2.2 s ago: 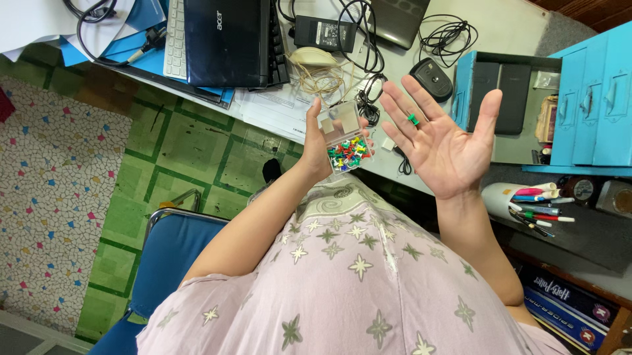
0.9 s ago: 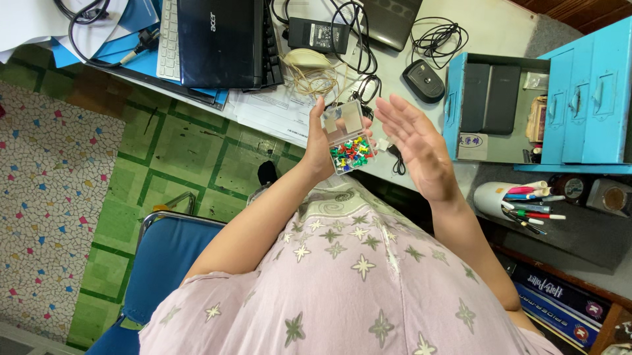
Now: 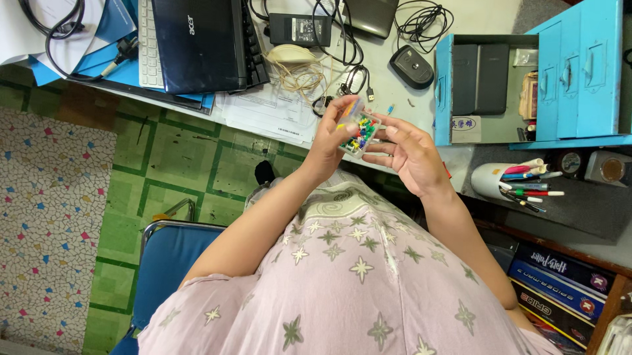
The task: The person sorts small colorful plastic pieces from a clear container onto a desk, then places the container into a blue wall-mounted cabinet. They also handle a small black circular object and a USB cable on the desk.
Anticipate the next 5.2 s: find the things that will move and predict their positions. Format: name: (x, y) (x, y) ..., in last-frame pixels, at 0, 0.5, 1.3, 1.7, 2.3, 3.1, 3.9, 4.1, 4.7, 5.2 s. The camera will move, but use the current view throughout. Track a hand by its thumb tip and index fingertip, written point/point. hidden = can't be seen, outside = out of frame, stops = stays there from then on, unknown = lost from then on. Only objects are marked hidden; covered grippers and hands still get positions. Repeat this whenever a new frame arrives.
clear plastic box of colorful push pins: (359, 133) (376, 139) (424, 140) (467, 142) (546, 166) (539, 164) (543, 137) (552, 129) (493, 104) (497, 111)
blue metal drawer with black rings: (570, 75) (570, 75) (570, 75) (570, 75) (559, 102) (564, 86) (587, 84) stops
left hand: (352, 127)/(355, 100) (389, 165)/(383, 112) (406, 149)/(407, 135) (440, 150)/(441, 131) (532, 114)/(505, 83) (521, 105)/(489, 74) (457, 109)/(428, 70) (451, 110)/(422, 72) (452, 112)/(416, 74) (451, 111)/(416, 74)
right hand: (394, 132)/(374, 119) (392, 139)/(389, 130) (445, 147)/(445, 136) (491, 155)/(492, 145) (567, 182)/(567, 176) (560, 180)/(558, 174) (555, 155)/(567, 141) (559, 146)/(585, 119) (505, 113)/(512, 89) (507, 101)/(521, 77)

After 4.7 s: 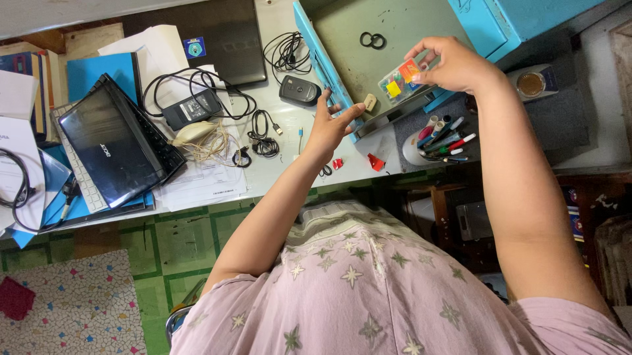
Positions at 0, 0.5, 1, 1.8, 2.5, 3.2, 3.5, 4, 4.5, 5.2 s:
clear plastic box of colorful push pins: (402, 80) (402, 86) (401, 86) (399, 88) (378, 105) (374, 108) (355, 108) stops
small beige block: (370, 102) (370, 102) (373, 98) (396, 90) (372, 105) (366, 106) (345, 110) stops
small bundled black USB cable: (325, 170) (325, 170) (325, 170) (325, 170) (325, 170) (325, 170) (325, 170) (325, 170) (348, 153) (350, 157)
left hand: (361, 107)/(327, 89) (360, 107)/(327, 89) (363, 106)/(329, 88) (361, 109)/(327, 92) (362, 109)/(331, 93) (362, 108)/(335, 92) (343, 100)/(319, 87) (300, 136)/(289, 124) (297, 159)/(297, 151) (313, 154)/(315, 147)
right hand: (415, 82)/(409, 60) (405, 74)/(403, 50) (377, 106)/(367, 95) (401, 97)/(390, 78) (380, 95)/(377, 86) (376, 100)/(373, 91) (381, 76)/(376, 55) (323, 141)/(316, 131) (349, 164)/(349, 139) (349, 161)/(350, 151)

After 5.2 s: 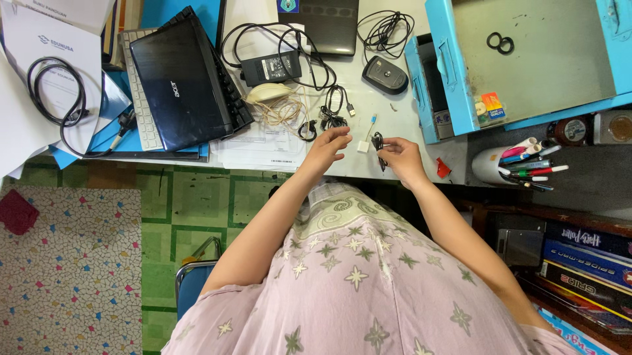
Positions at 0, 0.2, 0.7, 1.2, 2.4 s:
small bundled black USB cable: (379, 149) (379, 143) (390, 132) (397, 125) (465, 75)
left hand: (348, 137)/(348, 130) (353, 132)/(358, 124) (368, 116)/(372, 103) (379, 118)/(381, 94) (403, 124)/(405, 86)
right hand: (378, 153)/(380, 143) (386, 144)/(377, 138) (400, 133)/(387, 123) (408, 130)/(403, 116) (463, 99)/(474, 88)

